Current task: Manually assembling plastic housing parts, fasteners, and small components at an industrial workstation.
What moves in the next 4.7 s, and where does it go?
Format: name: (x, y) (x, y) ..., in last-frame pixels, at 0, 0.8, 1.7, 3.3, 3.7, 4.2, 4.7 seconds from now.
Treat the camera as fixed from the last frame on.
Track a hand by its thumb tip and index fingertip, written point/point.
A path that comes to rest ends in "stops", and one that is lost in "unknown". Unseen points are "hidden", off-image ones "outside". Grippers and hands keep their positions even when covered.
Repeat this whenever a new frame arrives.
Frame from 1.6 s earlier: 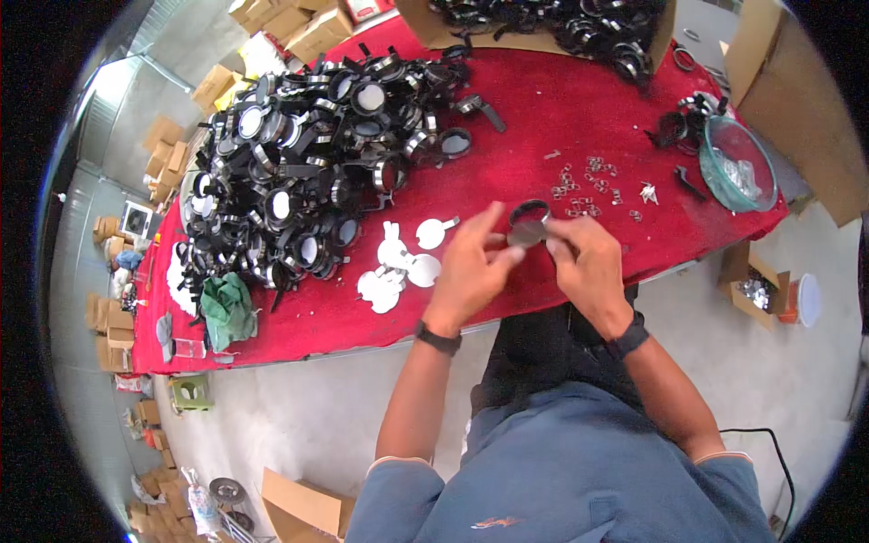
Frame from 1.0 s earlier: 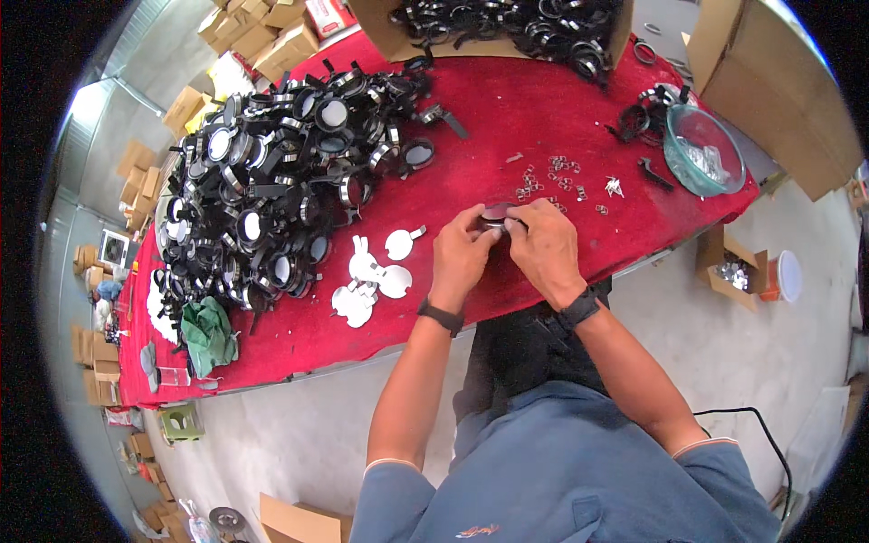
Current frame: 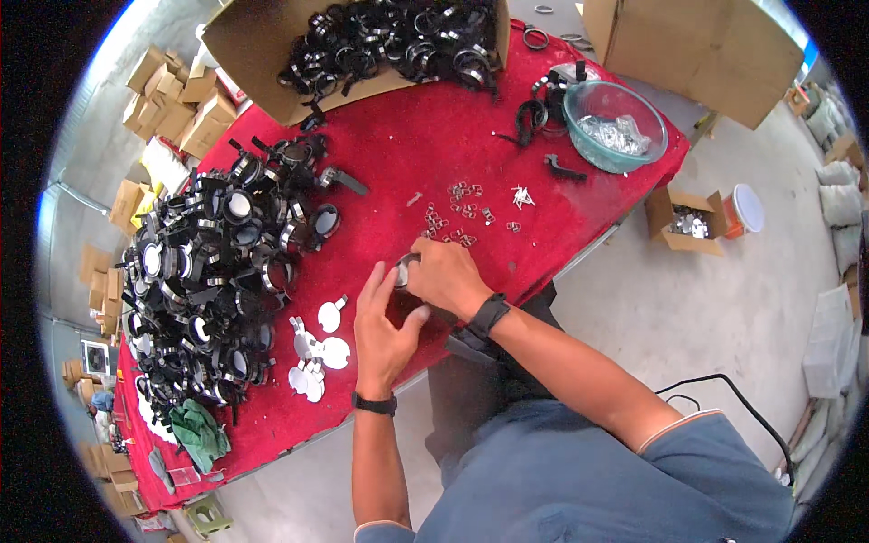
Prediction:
small wire spring: (512, 225) (509, 227) (451, 264) (415, 279) stops
left hand: (416, 308)/(394, 272) (430, 307)/(404, 273) (435, 306)/(405, 270) (414, 287)/(409, 266) stops
right hand: (412, 264)/(416, 255) (519, 228)/(520, 221) (460, 271)/(458, 267) (434, 278)/(425, 271) (430, 282)/(424, 276) (530, 209)/(531, 202) (540, 202)/(544, 197)

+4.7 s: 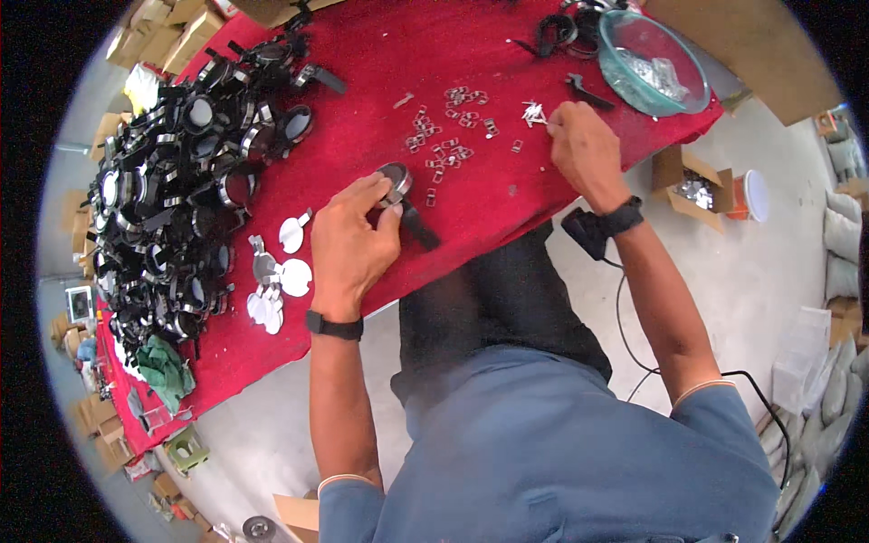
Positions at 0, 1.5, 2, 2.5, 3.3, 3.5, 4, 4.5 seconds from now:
small silver pin: (547, 122) (400, 189) (397, 191) (392, 200) (397, 198) (395, 197) (400, 198) hidden
left hand: (390, 208)/(383, 182) (385, 206)/(388, 183) (384, 208)/(385, 184) (386, 214)/(381, 188) (388, 212)/(385, 184) (389, 211)/(385, 183) (390, 209)/(387, 181) (408, 234)/(389, 181)
right hand: (554, 125)/(560, 121) (412, 183)/(412, 178) (409, 186)/(409, 185) (402, 193)/(404, 190) (409, 193)/(413, 189) (407, 195)/(411, 192) (413, 222)/(405, 202) (583, 106)/(579, 93)

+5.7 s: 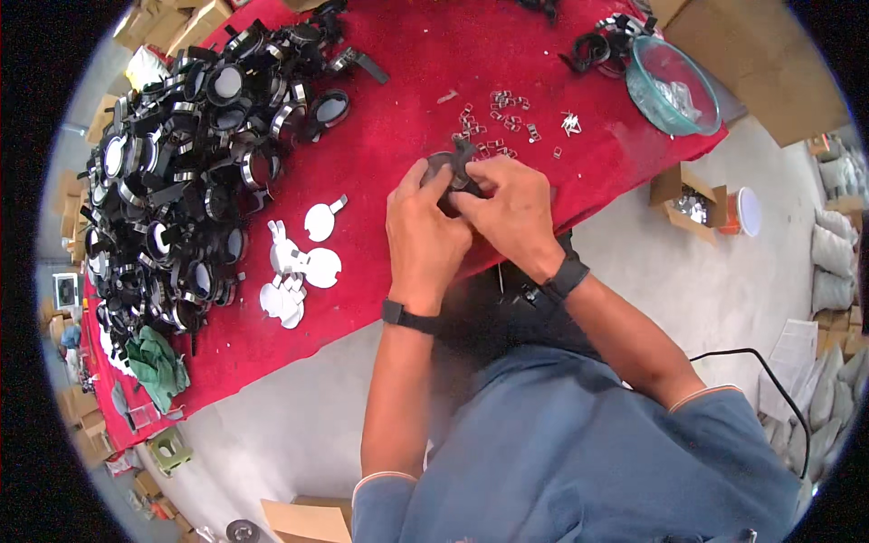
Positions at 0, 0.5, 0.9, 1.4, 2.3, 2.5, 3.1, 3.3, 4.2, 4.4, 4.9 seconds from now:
black ring housing with handle and steel band: (447, 183) (444, 190) (412, 145) hidden hidden hidden hidden hidden hidden hidden hidden
round metal lid with tab: (439, 166) (437, 175) (415, 126) hidden hidden hidden hidden hidden hidden hidden hidden
black plastic lever piece: (463, 163) (506, 169) (609, 86) stops
black ring housing with handle and steel band: hidden hidden hidden hidden (434, 93) (396, 146) (417, 167) (417, 167) (416, 171) (416, 171) (425, 170)
round metal lid with tab: (320, 221) (320, 221) (320, 221) (320, 221) (320, 221) (320, 221) (320, 221) (324, 222) (437, 209) (420, 163) (422, 158)
left hand: (459, 199)/(443, 168) (463, 229)/(436, 170) (422, 195)/(399, 114) outside (431, 110)/(419, 109) (413, 174)/(402, 173) (348, 223)/(333, 203) (331, 229)/(315, 204) (412, 198)/(413, 188) (392, 186)/(371, 155) (430, 180)/(402, 151)
right hand: (459, 194)/(468, 173) (518, 189)/(519, 175) (612, 140)/(615, 119) (595, 147)/(595, 131) (597, 140)/(597, 129) (564, 140)/(568, 127) (428, 198)/(441, 174) (438, 195)/(450, 163) (474, 206)/(469, 195) (459, 154)/(459, 144) (445, 156)/(446, 154)

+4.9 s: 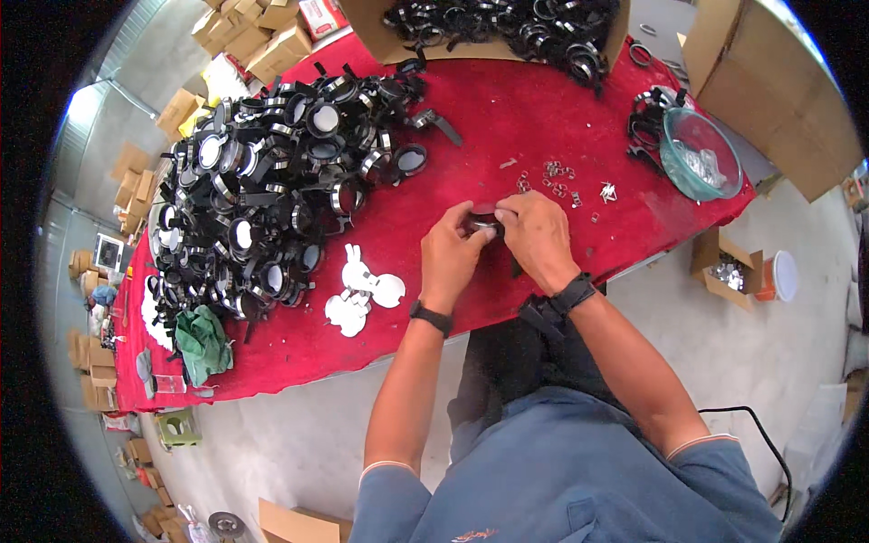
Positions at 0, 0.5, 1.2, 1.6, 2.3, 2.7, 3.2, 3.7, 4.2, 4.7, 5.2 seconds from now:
small wire spring: (595, 217) (595, 217) (595, 217) (595, 217) (590, 219) (560, 220) (490, 224) stops
small silver pin: hidden hidden hidden hidden hidden hidden hidden hidden hidden (610, 191) (562, 210)
left hand: (488, 232)/(466, 204) (489, 234)/(476, 209) (472, 240)/(469, 220) (484, 254)/(476, 222) (488, 258)/(479, 220) (490, 253)/(477, 215) (484, 239)/(482, 212) (480, 227)/(478, 210) stops
right hand: (502, 213)/(503, 211) (504, 220)/(506, 222) (488, 233)/(493, 231) (487, 237)/(485, 233) (593, 218)/(594, 213) (565, 223)/(562, 216) (506, 228)/(496, 222) (501, 226)/(491, 218) (623, 195)/(624, 193) (617, 193)/(620, 189) (570, 211)/(563, 208)

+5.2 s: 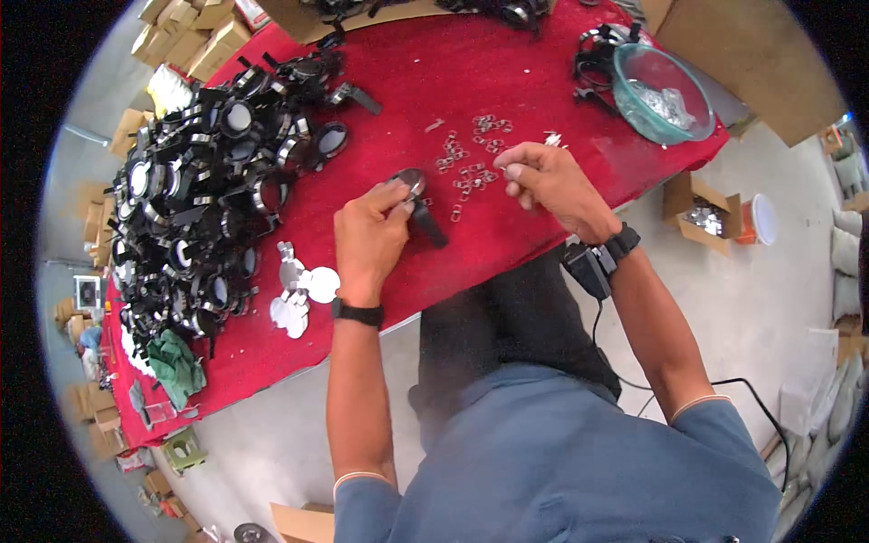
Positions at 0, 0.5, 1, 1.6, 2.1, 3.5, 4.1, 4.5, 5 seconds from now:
black plastic lever piece: (592, 99) (592, 99) (592, 99) (592, 99) (592, 99) (421, 177) (415, 182) (432, 198) (564, 143)
black ring housing with handle and steel band: (414, 197) (415, 199) (416, 198) (411, 197) (408, 201) (421, 196) (413, 195) (418, 192) (427, 212)
round metal lid with tab: (407, 183) (405, 182) (406, 181) (404, 184) (403, 185) (411, 183) (408, 180) (412, 180) (429, 191)
small silver pin: (501, 168) (415, 190) (415, 192) (413, 197) hidden hidden hidden hidden hidden
left hand: (404, 203)/(404, 183) (405, 204)/(402, 184) (403, 204)/(400, 184) (401, 205)/(402, 185) (399, 207)/(396, 186) (439, 212)/(414, 180) (424, 200)/(414, 177) (440, 213)/(417, 179) (412, 266)/(412, 183)
right hand: (509, 169)/(502, 166) (420, 186)/(418, 191) (421, 187)/(420, 195) (420, 204)/(419, 196) (453, 187)/(445, 169) (440, 187)/(436, 163) (424, 192)/(434, 179) (452, 200)/(450, 190) (570, 152)/(566, 137)

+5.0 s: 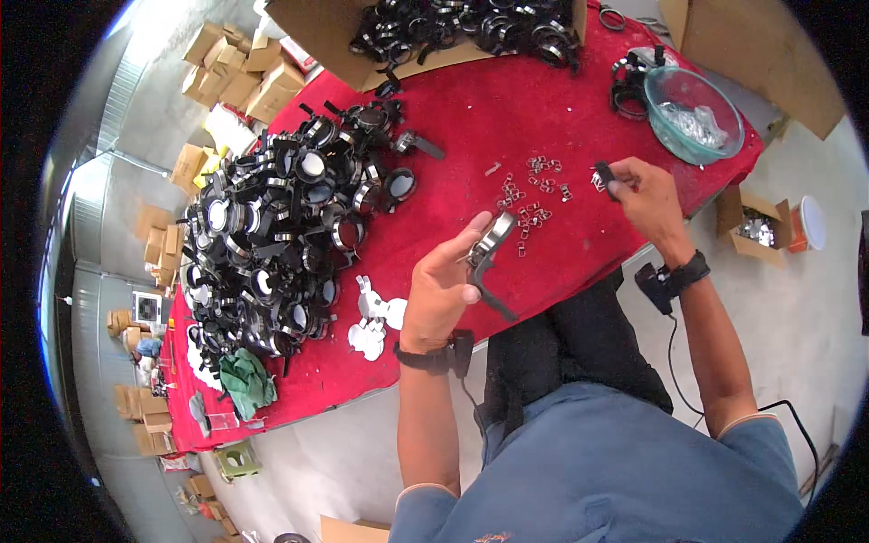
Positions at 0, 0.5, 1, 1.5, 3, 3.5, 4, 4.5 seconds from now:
black plastic lever piece: (606, 178) (488, 232) (484, 234) (572, 145) (601, 158) (607, 160) (519, 201) (493, 216)
black ring housing with handle and steel band: (489, 251) (475, 238) (477, 240) (482, 233) stops
round metal lid with tab: (490, 233) (471, 223) (474, 224) (474, 223) (478, 219) stops
left hand: (478, 297)/(475, 226) (495, 254)/(473, 221) (486, 250)/(476, 227) (491, 250)/(471, 220) (482, 240)/(476, 225) (503, 250)/(480, 225) (508, 248)/(483, 217) (499, 236)/(492, 216)
right hand: (613, 185)/(609, 170) (494, 231)/(497, 224) (487, 243)/(493, 231) (584, 154)/(578, 142) (500, 243)/(496, 235) (618, 162)/(608, 151) (525, 205)/(533, 201) (501, 229)/(509, 215)

